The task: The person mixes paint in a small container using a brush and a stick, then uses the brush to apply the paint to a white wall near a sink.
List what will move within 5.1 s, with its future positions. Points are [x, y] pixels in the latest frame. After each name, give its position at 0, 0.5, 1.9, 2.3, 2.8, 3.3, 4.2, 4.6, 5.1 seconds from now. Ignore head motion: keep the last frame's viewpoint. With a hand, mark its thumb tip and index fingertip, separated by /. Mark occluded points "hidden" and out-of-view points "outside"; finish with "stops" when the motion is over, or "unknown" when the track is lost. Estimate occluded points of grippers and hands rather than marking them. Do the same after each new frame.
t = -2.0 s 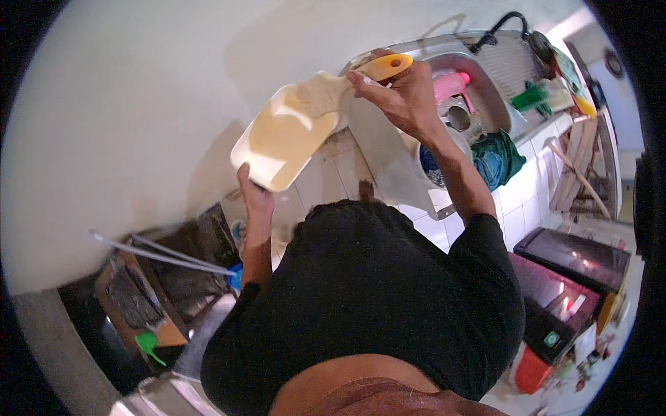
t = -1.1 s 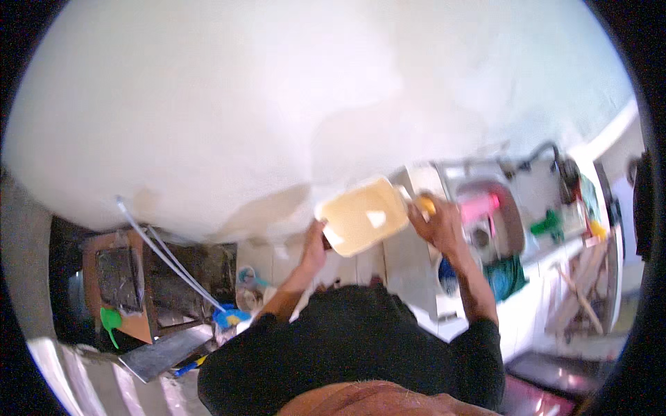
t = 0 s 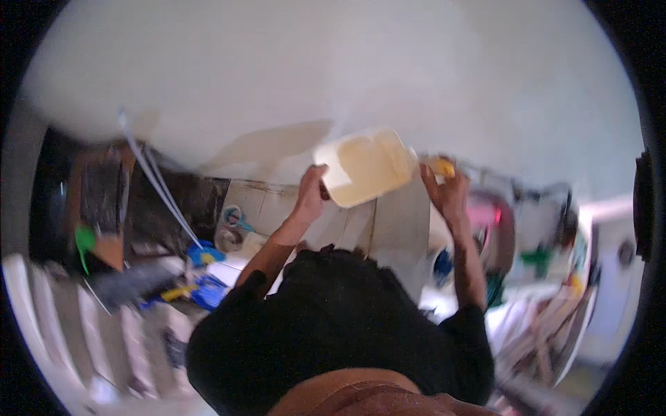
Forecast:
cream rectangular paint container: [364, 166] [340, 166] [352, 156] [327, 137] [318, 135] [314, 137] [325, 162] [334, 167] [344, 172]
yellow-handled paintbrush: [425, 162] [391, 153] [476, 159] [487, 151] [457, 146] [513, 173] [493, 154] [497, 159] [467, 148]
left hand: [323, 167]/[330, 167] [310, 167]/[319, 158] [313, 156]/[322, 147] [292, 146]/[306, 137] [283, 145]/[296, 136] [278, 149]/[291, 139] [283, 173]/[292, 168] [299, 177]/[303, 180] [306, 179]/[313, 176]
right hand: [421, 166]/[431, 157] [385, 156]/[397, 150] [483, 167]/[479, 160] [489, 156]/[487, 151] [462, 154]/[462, 152] [507, 177]/[507, 173] [489, 162]/[490, 156] [494, 162]/[492, 154] [494, 153]/[494, 146]

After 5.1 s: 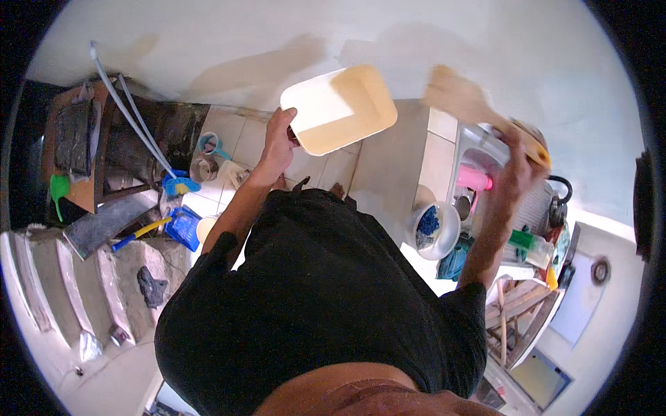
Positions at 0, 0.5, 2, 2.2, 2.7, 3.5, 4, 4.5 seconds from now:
cream rectangular paint container: [339, 109] [345, 130] [344, 118] [345, 115] [328, 99] [291, 61] [279, 60] [276, 58]
yellow-handled paintbrush: [487, 116] [366, 113] [381, 105] [389, 126] [460, 118] [446, 111] [442, 121] [481, 135]
left hand: [295, 110]/[303, 109] [300, 124]/[307, 124] [302, 110]/[310, 112] [303, 109]/[311, 112] [283, 93]/[299, 89] [245, 69]/[263, 56] [233, 63]/[256, 57] [233, 55]/[254, 50]
right hand: [515, 132]/[516, 125] [369, 110]/[377, 108] [385, 120]/[388, 107] [394, 136]/[401, 124] [476, 132]/[472, 124] [447, 125]/[448, 118] [442, 131]/[444, 127] [474, 137]/[474, 138]

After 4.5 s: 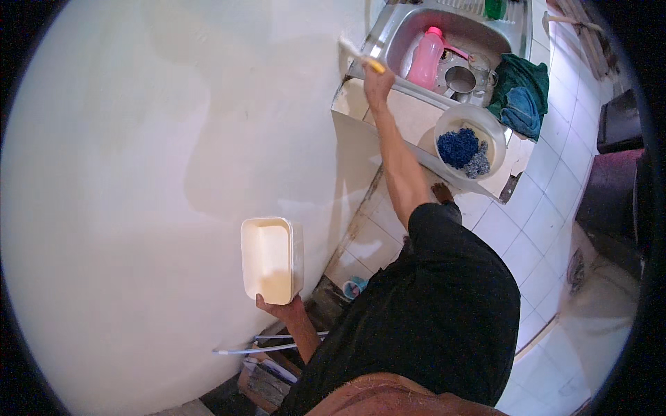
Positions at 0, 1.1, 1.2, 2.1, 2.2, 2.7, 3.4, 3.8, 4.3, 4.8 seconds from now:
cream rectangular paint container: [270, 260] [270, 266] [270, 267] [273, 272] [275, 266] [277, 273] [325, 300] [360, 323] [387, 345] [389, 330]
yellow-handled paintbrush: [362, 56] [341, 121] [360, 79] [358, 75] [381, 50] [315, 155] [275, 396] [348, 367] [373, 391] [366, 369]
left hand: [256, 293]/[260, 272] [259, 301]/[264, 279] [259, 301]/[264, 279] [263, 302]/[265, 281] [262, 299]/[265, 277] [269, 306]/[270, 285] [331, 301]/[334, 286] [366, 321]/[368, 306] [392, 337]/[393, 325] [402, 324]/[401, 316]
right hand: [365, 65]/[367, 63] [352, 122]/[351, 121] [365, 82]/[365, 82] [370, 72]/[372, 72] [387, 52]/[390, 51] [339, 138]/[340, 136] [354, 292]/[337, 296] [394, 325]/[365, 316] [379, 288]/[381, 281] [394, 287]/[395, 285]

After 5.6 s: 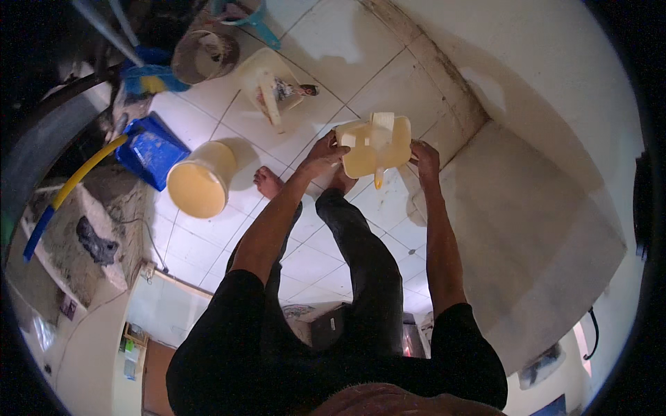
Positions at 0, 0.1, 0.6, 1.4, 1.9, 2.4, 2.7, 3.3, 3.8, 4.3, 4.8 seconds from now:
cream rectangular paint container: [374, 146] [373, 139] [377, 125] [351, 128] stops
yellow-handled paintbrush: [381, 148] [379, 139] [378, 126] [321, 142] stops
round grey pot with scraper: [205, 56] [205, 56] [205, 56] [205, 56] [205, 78] [207, 93] stops
pink paintbrush: hidden hidden hidden [244, 11] [241, 8] [238, 3] [236, 0] outside outside outside outside
left hand: [351, 151]/[352, 134] [351, 143]/[351, 129] [356, 133]/[355, 132] [205, 76]/[211, 83] [212, 97]/[215, 104] [263, 194]/[249, 179] [319, 233]/[306, 222] [314, 217]/[299, 206] stops
right hand: [415, 146]/[412, 142] [411, 138]/[408, 134] [416, 124]/[414, 121] [331, 67]/[327, 67] [284, 42]/[292, 29] [246, 0]/outside outside outside outside outside outside

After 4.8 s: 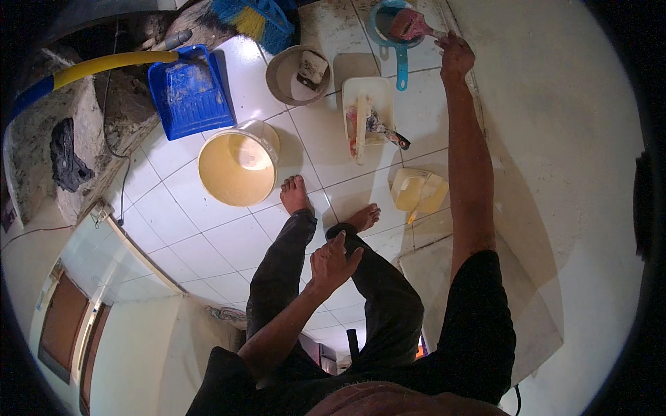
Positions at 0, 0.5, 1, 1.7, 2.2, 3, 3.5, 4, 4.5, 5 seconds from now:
pink paintbrush: [417, 27] [418, 27] [418, 27] [413, 24] [411, 26] [418, 65] [382, 106] [392, 107] stops
right hand: [450, 32]/[447, 33] [447, 31]/[447, 35] [443, 27]/[444, 30] [431, 21]/[435, 22] [428, 20]/[432, 20] [451, 82]/[450, 85] [398, 110]/[399, 110] [403, 122]/[405, 117] [395, 123]/[397, 128] [361, 111]/[365, 109]

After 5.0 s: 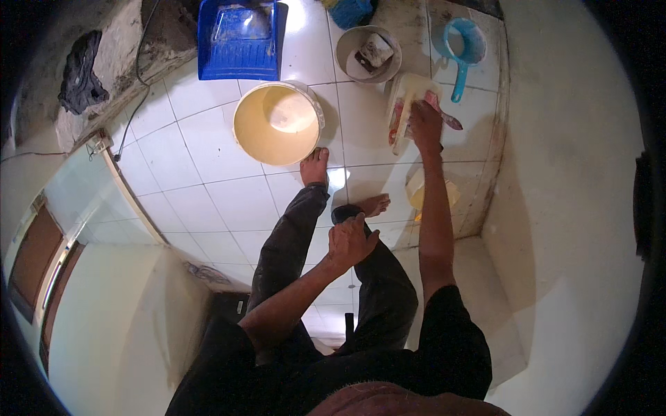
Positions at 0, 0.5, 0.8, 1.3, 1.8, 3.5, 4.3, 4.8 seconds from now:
round grey pot with scraper: [368, 55] [368, 55] [352, 52] [294, 41] [204, 51] [220, 41] hidden hidden
light blue water dipper: [463, 44] [463, 44] [463, 44] [463, 44] [463, 44] [458, 34] outside outside
left hand: [373, 232]/[358, 216] [371, 231]/[358, 215] [361, 215]/[346, 201] [335, 198]/[332, 197] [334, 195]/[342, 196] [343, 196]/[344, 194] [322, 131]/[313, 129] [413, 205]/[417, 185]
right hand: [408, 105]/[410, 105] [387, 73]/[390, 75] [381, 69]/[381, 76] [341, 55]/[344, 63] [240, 45]/[251, 46] [451, 75]/[461, 74] outside outside

